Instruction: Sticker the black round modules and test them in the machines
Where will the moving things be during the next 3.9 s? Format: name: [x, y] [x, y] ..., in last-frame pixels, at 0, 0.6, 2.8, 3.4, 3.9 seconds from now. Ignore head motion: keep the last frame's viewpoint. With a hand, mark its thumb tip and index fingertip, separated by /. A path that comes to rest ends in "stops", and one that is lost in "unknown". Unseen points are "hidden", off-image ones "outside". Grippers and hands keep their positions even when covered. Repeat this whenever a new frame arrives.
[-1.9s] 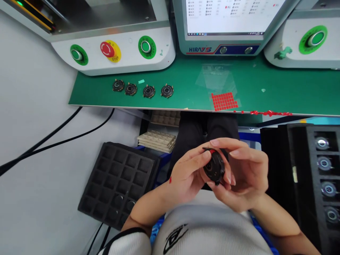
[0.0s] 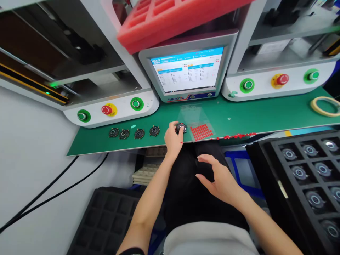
black round module: hidden hidden [111, 228] [183, 196] [188, 199]
small red sticker: [182, 142] [190, 175] [193, 180] [193, 200] [192, 201]
left hand: [182, 127]/[180, 124] [183, 160]/[189, 169] [118, 229]/[110, 220] [184, 206]/[180, 184] [189, 207]/[185, 185]
right hand: [199, 173]/[199, 157] [198, 176]/[203, 173] [190, 186]/[207, 186] [191, 199]/[213, 199] [190, 205]/[216, 200]

